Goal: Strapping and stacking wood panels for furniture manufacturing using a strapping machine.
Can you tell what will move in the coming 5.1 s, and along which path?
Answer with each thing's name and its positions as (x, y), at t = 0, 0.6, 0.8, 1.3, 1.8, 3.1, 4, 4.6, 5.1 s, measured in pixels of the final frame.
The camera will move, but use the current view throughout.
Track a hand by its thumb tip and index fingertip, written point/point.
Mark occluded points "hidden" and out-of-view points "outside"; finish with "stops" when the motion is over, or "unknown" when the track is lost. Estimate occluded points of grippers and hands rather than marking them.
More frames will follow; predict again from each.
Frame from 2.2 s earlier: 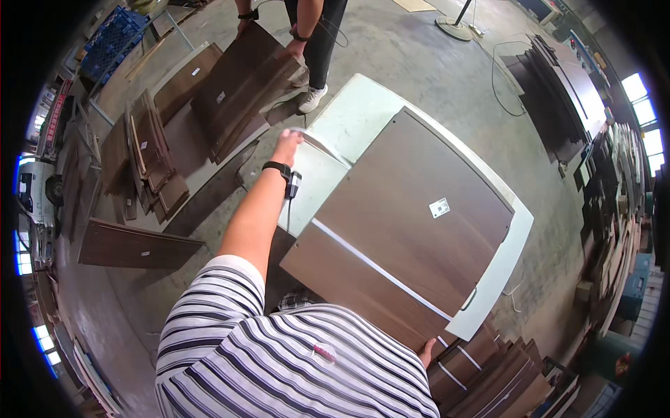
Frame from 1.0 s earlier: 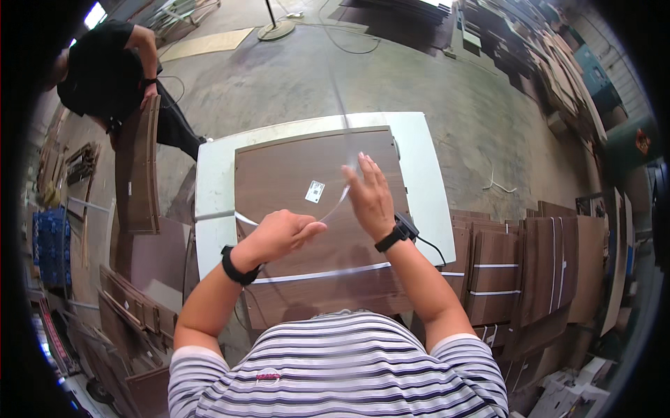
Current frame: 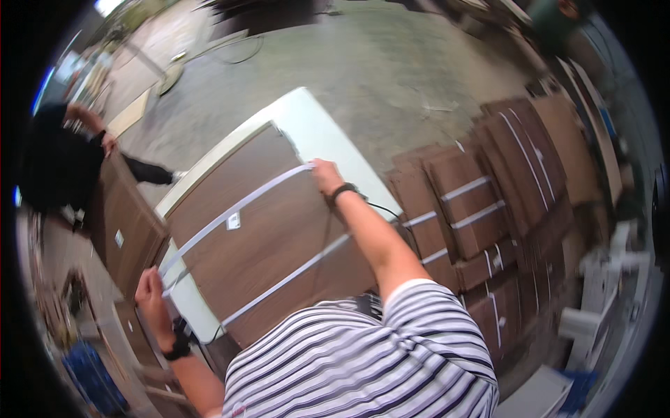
stack of wide brown wood panels: (262, 238) (262, 238) (262, 238) (262, 238) (264, 235) (264, 244) (263, 242) (262, 246) (353, 292)
white plastic strap: (232, 211) (237, 196) (236, 193) (243, 209) (243, 209) (243, 209) (243, 209) (243, 213) (341, 252)
left hand: (153, 266)/(161, 276) (147, 269)/(155, 281) (156, 274)/(156, 271) (212, 312)/(223, 315) (212, 298)/(224, 300) (223, 318)/(239, 314) (228, 304)/(242, 305) (224, 308)/(239, 305) (251, 319)/(266, 313)
right hand: (319, 157)/(317, 160) (312, 169)/(318, 163) (341, 208)/(349, 195) (364, 233)/(367, 242) (364, 228)/(365, 240) (358, 225)/(360, 237) (361, 212)/(365, 218) (367, 224)/(371, 230) (431, 311)/(426, 319)

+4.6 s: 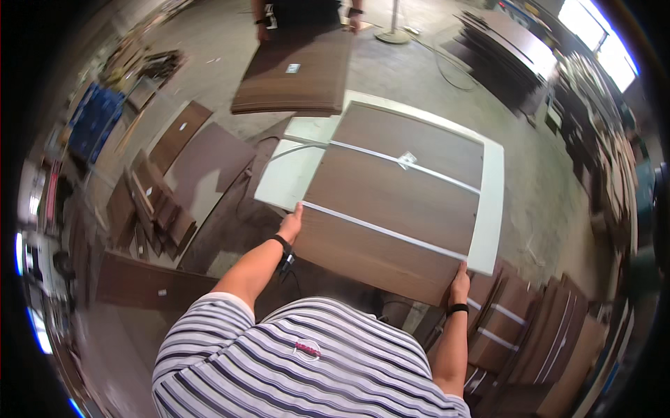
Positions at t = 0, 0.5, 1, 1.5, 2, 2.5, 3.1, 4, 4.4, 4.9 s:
stack of wide brown wood panels: (393, 196) (435, 294) (445, 398) outside outside outside outside (435, 415) stops
white plastic strap: (406, 164) (452, 256) (470, 382) outside outside outside outside (447, 410) stops
left hand: (297, 203)/(301, 216) (313, 232)/(319, 242) (390, 299)/(379, 303) (440, 357)/(422, 354) (396, 362)/(379, 360) (369, 384)/(355, 385) (414, 352)/(401, 344) (403, 366)/(400, 356) (363, 326)/(359, 328) (303, 173)/(307, 177)
right hand: (464, 258)/(453, 267) (445, 357)/(427, 364) outside outside outside outside outside outside (369, 409)/(362, 407) (411, 348)/(406, 349)

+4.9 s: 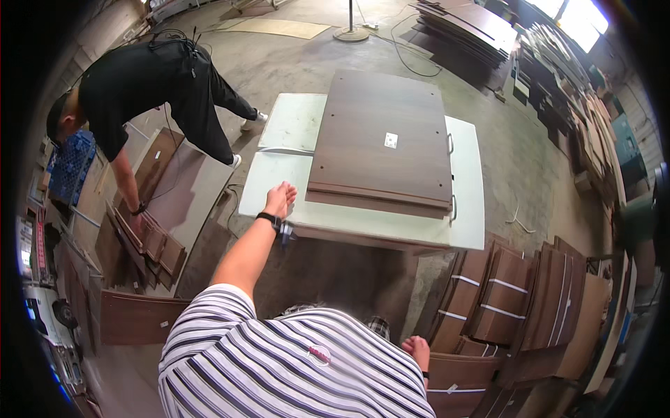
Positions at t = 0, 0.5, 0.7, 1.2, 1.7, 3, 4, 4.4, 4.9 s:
white plastic strap: (285, 150) (276, 143) (352, 93) (421, 136) (408, 148) (381, 165) (381, 165) (380, 168) (369, 167)
left hand: (284, 180)/(289, 183) (280, 134)/(287, 138) (354, 126)/(348, 141) (359, 102)/(353, 116) (359, 112)/(352, 122) (309, 184)/(297, 191) (327, 185)/(311, 187) (329, 187)/(317, 192) (308, 180)/(298, 189)
right hand: (417, 335)/(412, 337) (460, 248)/(456, 251) (444, 182)/(453, 159) (484, 164)/(485, 163) (462, 175)/(459, 178) (437, 218)/(445, 222) (436, 198)/(451, 175) (439, 184)/(452, 181) (430, 180)/(446, 189)

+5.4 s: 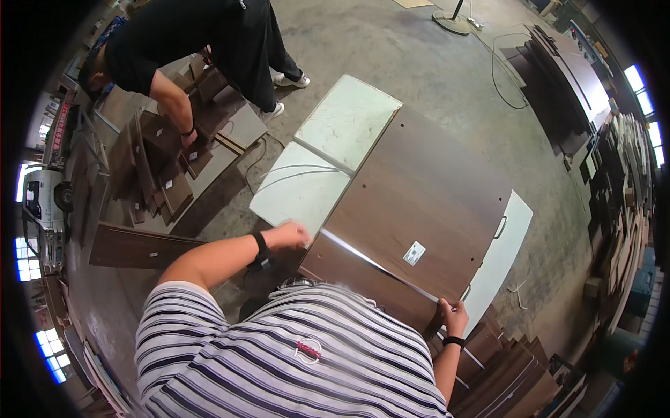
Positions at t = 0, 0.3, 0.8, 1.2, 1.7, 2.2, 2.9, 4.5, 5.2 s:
stack of brown wood panels with drilled holes: (414, 219) (415, 223) (415, 223) (415, 223) (415, 223) (415, 223) (404, 207) (407, 201) (420, 233)
white plastic strap: (379, 265) (390, 276) stops
white plastic strap: (298, 170) (294, 149) (334, 137) (474, 231) (494, 245) (452, 207) (432, 235) stops
left hand: (309, 230)/(302, 230) (310, 161)/(302, 146) (334, 124)/(335, 120) (461, 216)/(476, 195) (460, 190)/(467, 171) (318, 126)/(336, 107) (300, 220)/(301, 214) (272, 196)/(278, 188) (322, 237)/(312, 246)
right hand: (442, 298)/(452, 306) (456, 312)/(462, 312) (451, 275)/(450, 274) (467, 243)/(469, 245) (514, 272)/(503, 278) (476, 263)/(486, 262) (430, 321)/(419, 317) (439, 305)/(430, 307) (444, 329)/(432, 337)

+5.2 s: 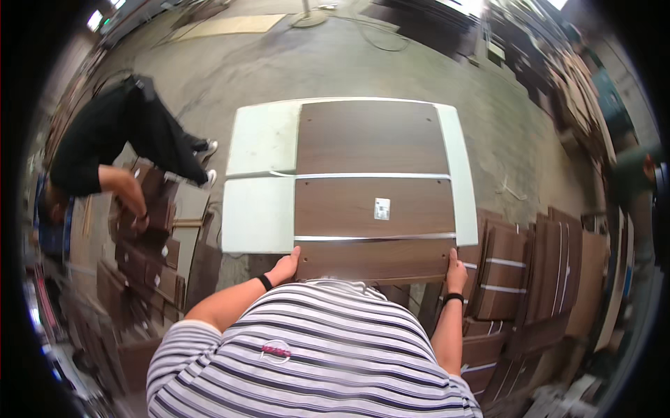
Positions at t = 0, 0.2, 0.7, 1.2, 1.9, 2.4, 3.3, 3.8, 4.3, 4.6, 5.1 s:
stack of wide brown wood panels: (479, 361) (479, 361) (479, 361) (479, 361) (479, 361) (479, 361) (479, 361) (479, 361) (479, 361) (501, 358) (494, 360)
stack of brown wood panels with drilled holes: (374, 190) (369, 188) (371, 189) (365, 192) (439, 239) (492, 276) (491, 273) (484, 272) (487, 268) (485, 272) (492, 275)
white plastic strap: (375, 238) (375, 238) (375, 238) (367, 237) (439, 286) (489, 307) (489, 301) (480, 298) (484, 291) (482, 295) (486, 298)
white plastic strap: (374, 176) (374, 176) (374, 176) (369, 173) (468, 230) (519, 271) (500, 267) (492, 264) (495, 258) (491, 260) (497, 264)
left hand: (294, 244)/(295, 260) (294, 247)/(293, 263) (265, 215)/(246, 198) (286, 202)/(286, 204) (358, 208)/(356, 222) (470, 245)/(461, 255) (458, 272)/(447, 280) (451, 269)/(440, 275) (457, 263)/(442, 248) (452, 266)/(437, 246) (458, 268)/(449, 255)
right hand: (451, 246)/(449, 263) (451, 244)/(448, 264) (450, 244)/(448, 262) (446, 239)/(445, 240) (480, 300)/(471, 312) (507, 326)/(495, 335) (392, 382)/(385, 385) (406, 365)/(385, 362) (416, 361)/(404, 352) (422, 361)/(410, 351) (433, 364)/(416, 356)

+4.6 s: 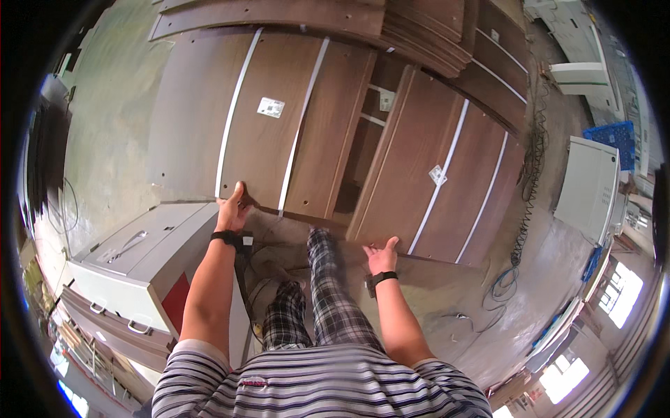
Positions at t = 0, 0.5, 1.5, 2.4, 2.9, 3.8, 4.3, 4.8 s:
stack of wide brown wood panels: (442, 176) (446, 167) (418, 260) stops
stack of brown wood panels with drilled holes: (256, 117) (248, 114) (216, 143) stops
stack of narrow brown wood boards: (113, 332) (113, 332) (118, 350) stops
white plastic strap: (440, 178) (448, 167) (419, 241) stops
white plastic strap: (300, 125) (307, 121) (275, 153) stops
white plastic strap: (232, 110) (231, 103) (205, 146) stops
white plastic strap: (199, 392) (199, 392) (199, 392) (185, 387) outside (109, 412) outside (133, 405)
left hand: (240, 184)/(219, 193) (241, 178)/(228, 180) (178, 349)/(186, 335) (186, 382)/(189, 382) outside outside unknown
right hand: (396, 235)/(379, 234) (408, 221)/(390, 227) (159, 323)/(156, 292) (155, 344)/(154, 329) outside (70, 278)/(81, 269) (77, 291)/(89, 279) (120, 298)/(118, 295)

